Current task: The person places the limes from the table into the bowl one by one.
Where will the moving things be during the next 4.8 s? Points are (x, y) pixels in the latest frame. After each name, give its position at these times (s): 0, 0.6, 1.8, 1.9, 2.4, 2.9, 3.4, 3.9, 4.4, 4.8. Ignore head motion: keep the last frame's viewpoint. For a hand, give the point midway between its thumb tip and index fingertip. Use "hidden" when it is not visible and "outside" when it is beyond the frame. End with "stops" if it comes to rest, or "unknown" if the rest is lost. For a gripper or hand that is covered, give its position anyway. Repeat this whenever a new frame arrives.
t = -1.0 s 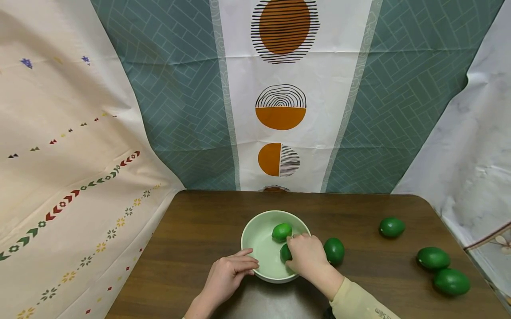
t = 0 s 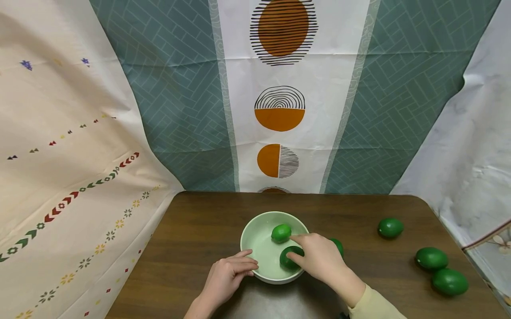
right hand: (287, 249) (311, 242) (333, 249) (328, 250) stops

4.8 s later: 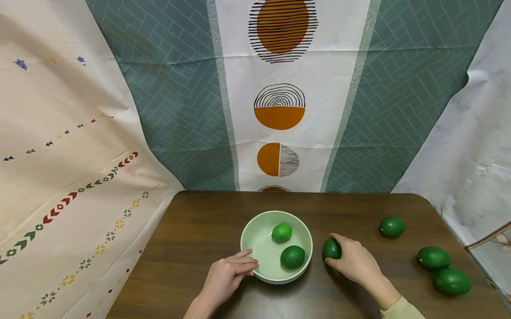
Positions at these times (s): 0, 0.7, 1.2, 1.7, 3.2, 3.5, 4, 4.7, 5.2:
dark green lime: (333, 251) (327, 232) (313, 230) (296, 238) (271, 265) stops
right hand: (326, 248) (321, 227) (306, 226) (287, 238) (264, 267) (265, 267) (265, 267) (263, 265) (265, 261)

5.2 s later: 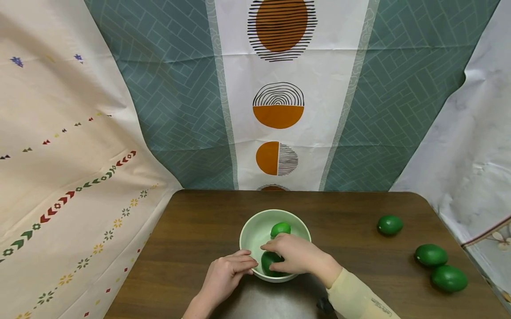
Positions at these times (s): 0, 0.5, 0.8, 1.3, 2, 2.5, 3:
right hand: (264, 259) (271, 255) (275, 255) (283, 254) (309, 242) (335, 237) (368, 238)

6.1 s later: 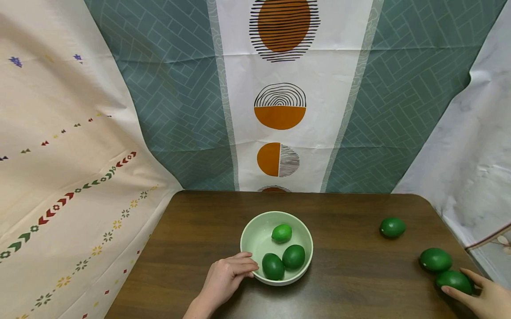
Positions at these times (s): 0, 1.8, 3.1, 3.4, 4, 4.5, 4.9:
large dark green lime: hidden (444, 283) (392, 259) (384, 257) (369, 254) (363, 253) (360, 252)

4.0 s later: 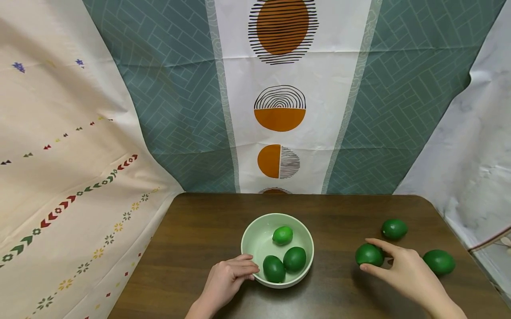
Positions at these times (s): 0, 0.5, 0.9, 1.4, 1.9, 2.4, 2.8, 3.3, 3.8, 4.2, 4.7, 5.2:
large dark green lime: (370, 256) (364, 255) (360, 254) (351, 254) (345, 255) (336, 254) (330, 253) (316, 251) (296, 255) (287, 253) (280, 247) (272, 246)
right hand: (361, 253) (354, 253) (350, 252) (342, 251) (335, 253) (326, 254) (320, 252) (307, 251) (287, 254) (278, 252) (272, 248) (263, 245)

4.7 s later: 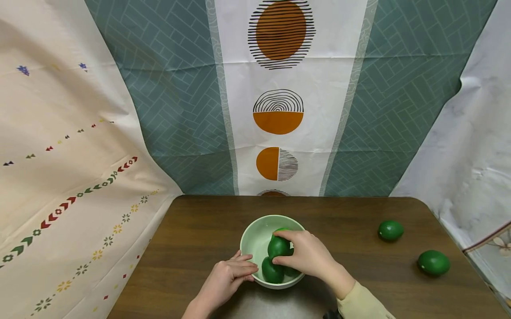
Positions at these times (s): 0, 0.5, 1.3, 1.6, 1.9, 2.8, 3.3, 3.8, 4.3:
large dark green lime: (279, 248) (270, 247) (263, 248) (260, 248) stops
right hand: (270, 249) (262, 246) (254, 248) (252, 250) (249, 252) (249, 252) (249, 249) (253, 241) (262, 238)

